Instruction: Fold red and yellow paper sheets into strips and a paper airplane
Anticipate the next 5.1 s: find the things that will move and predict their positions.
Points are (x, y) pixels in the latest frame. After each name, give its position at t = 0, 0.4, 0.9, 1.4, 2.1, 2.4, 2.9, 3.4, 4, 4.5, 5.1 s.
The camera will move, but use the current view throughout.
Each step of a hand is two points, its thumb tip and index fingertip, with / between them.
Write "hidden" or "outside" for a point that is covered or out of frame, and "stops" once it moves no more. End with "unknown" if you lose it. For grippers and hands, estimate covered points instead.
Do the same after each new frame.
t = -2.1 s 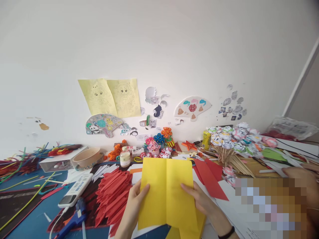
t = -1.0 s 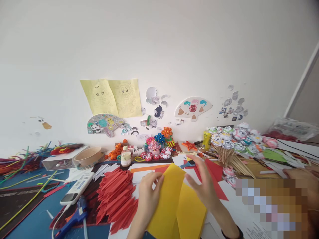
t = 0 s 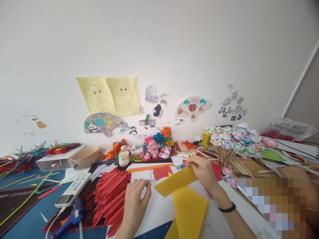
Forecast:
creased yellow paper sheet: (175, 181) (169, 183) (168, 189) (165, 185) (168, 185) (163, 185) (167, 191) (169, 202) (171, 196) (171, 202) (169, 199)
left hand: (150, 187)/(152, 188) (158, 182)/(162, 185) (156, 186)/(162, 189) (150, 180)/(153, 181) (163, 190)/(161, 176) (146, 180)/(148, 183) (150, 178)/(154, 177) (159, 173)/(161, 169) (163, 174)/(165, 179) stops
right hand: (190, 162)/(187, 167) (179, 180)/(176, 180) (178, 189)/(180, 195) (182, 185)/(178, 181) (168, 184)/(178, 188) (183, 172)/(189, 178) (170, 165)/(170, 162) (167, 170)/(166, 174) (165, 174)/(166, 179) (166, 177)/(167, 183) (166, 174)/(167, 181)

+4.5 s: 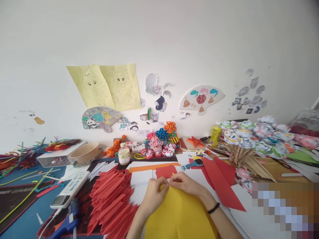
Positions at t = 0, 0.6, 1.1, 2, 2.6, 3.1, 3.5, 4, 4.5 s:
creased yellow paper sheet: (177, 215) (175, 214) (177, 214) (179, 210) (178, 215) (179, 214) (173, 204) (171, 204) (168, 202)
left hand: (167, 183)/(170, 190) (167, 182)/(169, 189) (168, 181)/(169, 190) (157, 176)/(155, 178) (155, 181)/(156, 177) (158, 185)/(153, 175) (156, 180)/(155, 180) (155, 186)/(153, 192) (156, 188)/(154, 193)
right hand: (170, 183)/(172, 189) (170, 181)/(171, 188) (169, 182)/(172, 188) (175, 172)/(175, 177) (175, 175)/(174, 166) (182, 171)/(176, 165) (177, 186)/(174, 175) stops

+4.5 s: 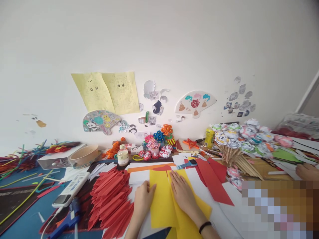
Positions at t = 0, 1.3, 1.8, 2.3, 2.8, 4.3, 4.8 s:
creased yellow paper sheet: (163, 199) (162, 201) (161, 201) (161, 201) (161, 203) stops
left hand: (152, 186)/(151, 191) (150, 189)/(150, 193) (150, 189)/(150, 193) (152, 193)/(148, 190) (150, 202)/(151, 197) (154, 208)/(149, 197) (153, 209)/(148, 197)

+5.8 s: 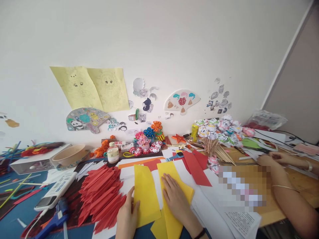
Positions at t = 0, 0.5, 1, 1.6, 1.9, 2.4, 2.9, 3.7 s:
creased yellow paper sheet: (147, 195) (148, 165) (143, 160) (139, 162) (136, 161) (137, 162) (138, 163) (142, 161)
yellow paper half-sheet strip: (171, 185) (171, 189) (170, 180) (169, 177) (171, 172) (179, 166) (179, 169) (151, 162)
yellow paper folded into a triangle: (172, 221) (172, 221) (172, 221) (172, 221) (172, 221) (172, 221) (172, 221) (170, 196)
left hand: (138, 199)/(134, 188) (145, 171)/(142, 165) (140, 161)/(140, 159) (136, 162)/(135, 161) (134, 162)/(133, 162) (134, 162)/(134, 161) (135, 162)/(134, 160) (139, 162)/(140, 160)
right hand: (165, 189)/(161, 177) (162, 166)/(158, 164) (169, 162)/(169, 160) (169, 164)/(169, 161) (176, 157)/(176, 152) (180, 158)/(178, 154) (178, 158)/(179, 150) (176, 183)/(179, 176)

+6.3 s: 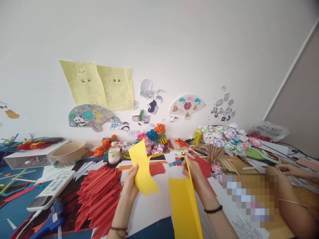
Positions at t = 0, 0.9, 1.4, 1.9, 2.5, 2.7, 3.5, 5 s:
creased yellow paper sheet: (143, 169) (147, 186) (142, 177) (142, 177) (142, 177) (142, 177) (145, 185) (149, 186)
yellow paper half-sheet strip: (146, 174) (145, 192) hidden hidden hidden hidden hidden (143, 207)
yellow paper folded into a triangle: hidden hidden (183, 196) (184, 195) (186, 197) (176, 191) hidden (173, 159)
left hand: (141, 165)/(143, 164) (146, 170)/(145, 162) (169, 195)/(166, 191) (167, 186)/(158, 193) (169, 184)/(171, 188) (162, 178)/(162, 184) (137, 170)/(136, 171) (136, 177)/(137, 178)

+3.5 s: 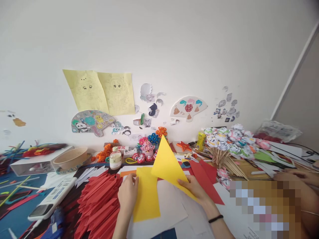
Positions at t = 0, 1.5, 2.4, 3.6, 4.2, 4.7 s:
creased yellow paper sheet: (147, 193) (151, 194) (152, 196) (138, 169) (143, 178) (147, 185)
yellow paper folded into a triangle: hidden (176, 165) (175, 175) (173, 177) (173, 181) (173, 182)
left hand: (138, 176)/(138, 177) (138, 183)/(138, 184) (142, 189)/(136, 187) (130, 173)/(129, 175) (133, 172)/(132, 167) (139, 176)/(139, 170)

